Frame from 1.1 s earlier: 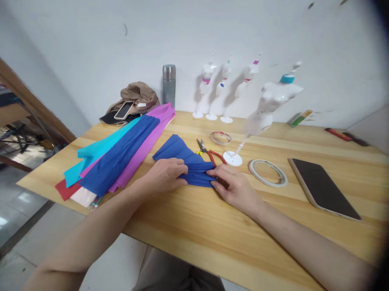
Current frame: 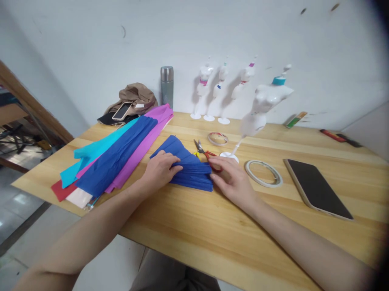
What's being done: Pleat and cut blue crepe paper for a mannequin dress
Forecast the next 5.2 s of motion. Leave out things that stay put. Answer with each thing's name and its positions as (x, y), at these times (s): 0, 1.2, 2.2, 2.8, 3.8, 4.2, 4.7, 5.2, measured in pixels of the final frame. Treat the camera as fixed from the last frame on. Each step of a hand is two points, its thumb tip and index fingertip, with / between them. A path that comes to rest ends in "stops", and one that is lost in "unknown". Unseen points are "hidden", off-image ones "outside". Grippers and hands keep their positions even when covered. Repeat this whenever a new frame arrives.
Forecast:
left hand: (181, 167)/(180, 164) (184, 176)/(184, 174) (185, 188)/(187, 177) (184, 182)/(190, 173) (183, 180)/(186, 176) (183, 181)/(183, 180) (184, 181)/(182, 183) (184, 182)/(186, 178)
right hand: (212, 173)/(207, 162) (209, 174)/(203, 173) (207, 179)/(203, 179) (205, 185)/(202, 174) (205, 181)/(201, 175) (207, 180)/(205, 183) stops

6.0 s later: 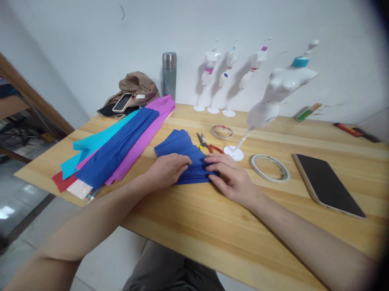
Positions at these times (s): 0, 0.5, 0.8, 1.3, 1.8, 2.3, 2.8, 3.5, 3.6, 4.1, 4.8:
left hand: (186, 166)/(190, 167) (184, 167)/(188, 169) (188, 173)/(185, 172) (185, 163)/(184, 168) (186, 160)/(182, 165) (187, 164)/(184, 167) (188, 166)/(184, 171) (190, 166)/(187, 170) (192, 171)/(187, 175) (195, 186)/(184, 184) (187, 178)/(186, 175)
right hand: (210, 176)/(206, 173) (206, 179)/(202, 174) (207, 178)/(202, 174) (206, 177)/(202, 164) (216, 167)/(210, 155) (214, 172)/(208, 162) (221, 165)/(214, 159) (224, 160)/(217, 154) (223, 161)/(216, 157) (214, 175)/(208, 171) (208, 176)/(204, 172)

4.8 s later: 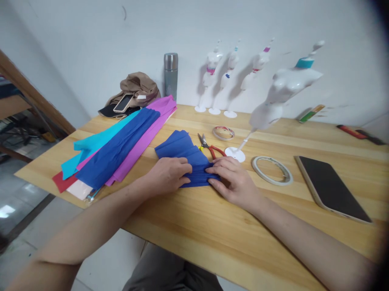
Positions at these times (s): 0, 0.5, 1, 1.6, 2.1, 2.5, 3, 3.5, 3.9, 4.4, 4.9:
blue crepe paper piece: (189, 158) (189, 159) (190, 162) (191, 171) (190, 171) (195, 171) (194, 173) (187, 173) (186, 170) (186, 171) (184, 174)
red-handled scissors: (210, 147) (210, 147) (210, 147) (210, 147) (210, 147) (210, 147) (210, 147) (210, 147) (210, 147) (211, 146) (217, 140)
white mini mannequin with teal collar: (274, 101) (274, 101) (274, 101) (274, 101) (274, 101) (274, 101) (274, 101) (274, 101) (274, 101) (274, 101) (286, 100)
left hand: (188, 180)/(187, 176) (190, 178)/(187, 178) (185, 166)/(186, 166) (188, 176)/(186, 170) (186, 167)/(186, 167) (197, 177)/(197, 164) (187, 169)/(194, 164) (165, 153)/(162, 152) (161, 141)/(163, 142) stops
right hand: (210, 178)/(206, 174) (210, 175)/(208, 177) (214, 180)/(211, 183) (219, 193)/(218, 201) (214, 189)/(214, 197) (217, 177)/(208, 159) (207, 197)/(202, 162) (207, 190)/(199, 164) (208, 189)/(202, 164) (216, 169)/(209, 150) (215, 162)/(214, 139)

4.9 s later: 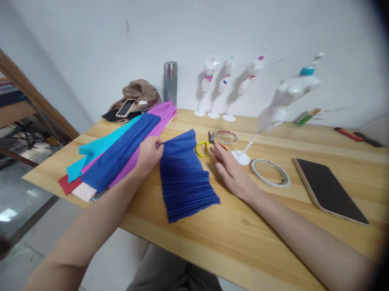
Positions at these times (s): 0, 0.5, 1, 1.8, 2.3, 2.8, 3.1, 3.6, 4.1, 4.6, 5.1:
blue crepe paper piece: (185, 176) (185, 172) (189, 172) (189, 164) (186, 161) (186, 160) (186, 160) (186, 160) (186, 160) (186, 159) (185, 156)
left hand: (160, 145)/(162, 147) (163, 141)/(164, 141) (192, 193)/(188, 181) (191, 196)/(191, 191) (186, 188)/(184, 194) (185, 187)/(183, 188) (183, 185)/(181, 188) (181, 184)/(181, 184) (180, 183)/(179, 186) (180, 180)/(184, 170) (180, 178)/(185, 169)
right hand: (214, 164)/(213, 143) (215, 165)/(209, 148) (207, 216)/(197, 189) (206, 198)/(201, 189) (208, 186)/(205, 186) (209, 183)/(204, 180) (208, 183)/(206, 184) (208, 182)/(204, 180) (211, 182)/(209, 184) (210, 179)/(201, 167) (205, 176)/(195, 156)

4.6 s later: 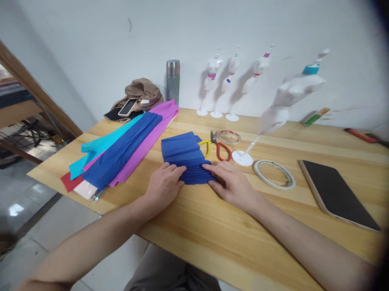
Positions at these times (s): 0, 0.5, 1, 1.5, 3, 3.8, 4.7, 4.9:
blue crepe paper piece: (187, 158) (186, 156) (186, 155) (187, 155) (204, 186) (204, 174) (207, 166) (207, 165)
left hand: (180, 180)/(185, 170) (180, 178)/(186, 169) (183, 175)/(187, 169) (185, 174)/(187, 171) (191, 201)/(195, 208) (193, 189)/(192, 195) (196, 184)/(205, 176) (198, 185)/(203, 179)
right hand: (211, 179)/(202, 167) (206, 177)/(196, 156) (206, 176)/(196, 158) (206, 174)/(197, 160) (212, 163)/(206, 153) (195, 131)/(188, 132) (216, 189)/(210, 173) (216, 191)/(211, 175)

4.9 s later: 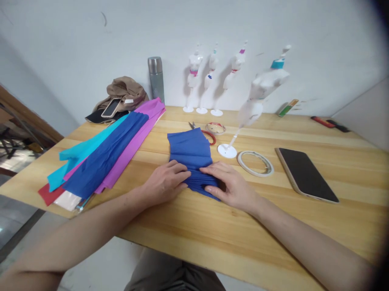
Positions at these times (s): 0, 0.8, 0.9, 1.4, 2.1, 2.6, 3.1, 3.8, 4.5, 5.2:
left hand: (186, 183)/(191, 176) (190, 190)/(193, 178) (190, 190)/(193, 178) (189, 187)/(193, 178) (189, 184)/(191, 178) (188, 181)/(191, 177) (187, 183)/(189, 175) (182, 194)/(184, 170) (179, 178)/(177, 176) (179, 176)/(177, 177)
right hand: (204, 187)/(198, 171) (209, 194)/(201, 171) (207, 198)/(201, 171) (209, 186)/(208, 174) (205, 192)/(207, 177) (207, 184)/(208, 179) (209, 181)/(209, 181) (209, 181)/(209, 181) (209, 181)/(208, 177) (209, 183)/(207, 175)

